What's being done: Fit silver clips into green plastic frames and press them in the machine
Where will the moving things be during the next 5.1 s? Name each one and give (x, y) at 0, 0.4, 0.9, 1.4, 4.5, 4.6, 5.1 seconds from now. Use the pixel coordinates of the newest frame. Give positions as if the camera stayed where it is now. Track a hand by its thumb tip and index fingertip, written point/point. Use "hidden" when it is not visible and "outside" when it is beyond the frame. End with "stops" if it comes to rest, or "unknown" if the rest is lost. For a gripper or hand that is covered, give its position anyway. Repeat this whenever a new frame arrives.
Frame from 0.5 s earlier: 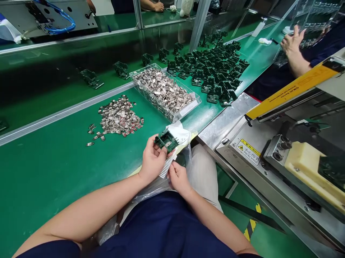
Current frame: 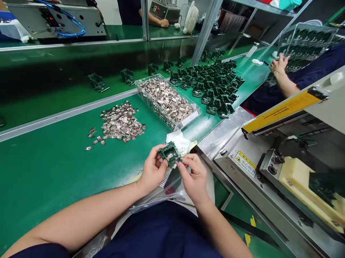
green plastic frame: (170, 154) (173, 157) (196, 172) outside hidden hidden hidden
green plastic frame: (325, 188) (325, 188) (325, 188) (333, 186) (23, 112) outside outside
green plastic frame: hidden hidden hidden hidden (83, 86) (83, 86) (49, 104)
left hand: (170, 158)/(167, 148) (171, 160)/(168, 149) (188, 174)/(189, 160) outside (29, 118)/outside (34, 122)/(6, 112) (64, 108)/(33, 102)
right hand: (180, 163)/(176, 163) (174, 158)/(172, 159) (194, 183)/(203, 157) outside (149, 125)/(149, 126) (149, 126)/(150, 127) (153, 129)/(154, 129)

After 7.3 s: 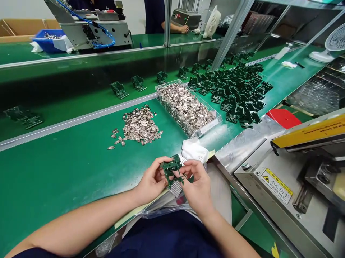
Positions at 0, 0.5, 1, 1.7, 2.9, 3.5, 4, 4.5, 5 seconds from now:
green plastic frame: (173, 171) (172, 171) (170, 173) (179, 177) (184, 155) (190, 162) (191, 164) (238, 202) outside
left hand: (174, 178)/(173, 161) (170, 174)/(170, 162) (170, 174)/(168, 163) (181, 176)/(176, 164) (189, 158)/(182, 148) (187, 166)/(187, 154) (187, 167)/(188, 156) (238, 204)/(246, 187) outside
right hand: (179, 173)/(183, 165) (177, 172)/(182, 167) (173, 172)/(181, 176) (196, 181)/(198, 182) (188, 185)/(187, 190) (193, 166)/(191, 166) (193, 164)/(193, 169) (251, 231)/(273, 200) unknown

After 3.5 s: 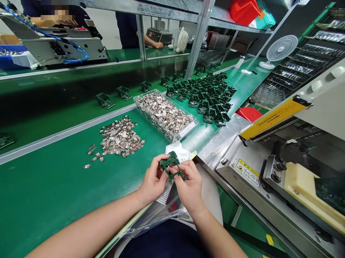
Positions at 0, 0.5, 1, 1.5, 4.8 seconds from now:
green plastic frame: (330, 192) (330, 192) (330, 192) (334, 190) (96, 103)
green plastic frame: (172, 166) (175, 168) (241, 204) outside hidden
left hand: (169, 170)/(168, 158) (169, 171)/(169, 160) (215, 196)/(220, 179) outside unknown
right hand: (174, 169)/(172, 170) (174, 167)/(174, 172) (226, 218)/(238, 185) outside (139, 154)/(145, 159)

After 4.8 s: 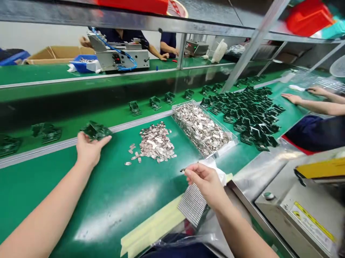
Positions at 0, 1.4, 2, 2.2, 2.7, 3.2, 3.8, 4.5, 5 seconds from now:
green plastic frame: hidden (196, 201) (194, 204) (200, 210) (207, 187) (206, 185) (208, 189) (211, 194) (213, 197)
right hand: (185, 170)/(186, 174) (201, 203)/(200, 207) (199, 205)/(203, 210) (207, 212)/(209, 215) (211, 204)/(206, 210) (209, 203)/(205, 214) (210, 212)/(210, 218) (214, 196)/(212, 201) (219, 196)/(223, 201)

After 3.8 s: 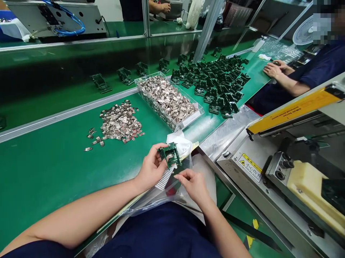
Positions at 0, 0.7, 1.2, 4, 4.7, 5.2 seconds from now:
green plastic frame: (334, 193) (334, 193) (334, 193) (85, 87) (96, 86) (96, 86)
green plastic frame: (170, 156) (165, 160) (171, 164) hidden hidden hidden
green plastic frame: hidden hidden hidden outside outside (6, 109)
silver clip: hidden hidden hidden hidden (93, 140) (109, 148)
left hand: (170, 157)/(168, 147) (168, 163)/(170, 151) (170, 164)/(171, 153) (87, 86)/(72, 78) (21, 131)/outside (35, 118)/outside
right hand: (176, 174)/(177, 179) (174, 160)/(172, 165) (177, 159)/(182, 163) (180, 149)/(176, 146) (98, 141)/(102, 141) (113, 147)/(107, 149)

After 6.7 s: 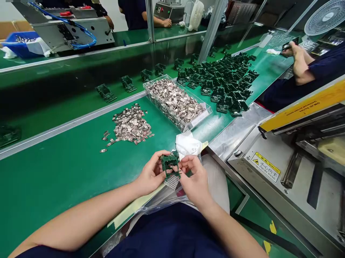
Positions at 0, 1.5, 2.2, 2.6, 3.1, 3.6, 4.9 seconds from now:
green plastic frame: (170, 164) (179, 177) (182, 152) (182, 151) (181, 151) (181, 155) (191, 166)
left hand: (172, 171)/(171, 155) (180, 178)/(177, 164) (184, 154)/(176, 147) (185, 154)/(177, 147) (184, 153)/(176, 146) (182, 159)/(179, 147) (185, 169)/(185, 154)
right hand: (177, 168)/(181, 163) (182, 178)/(191, 172) (186, 166)/(183, 175) (186, 170)/(182, 177) (182, 177)/(183, 184) (194, 166)/(191, 164) (187, 164)/(198, 168)

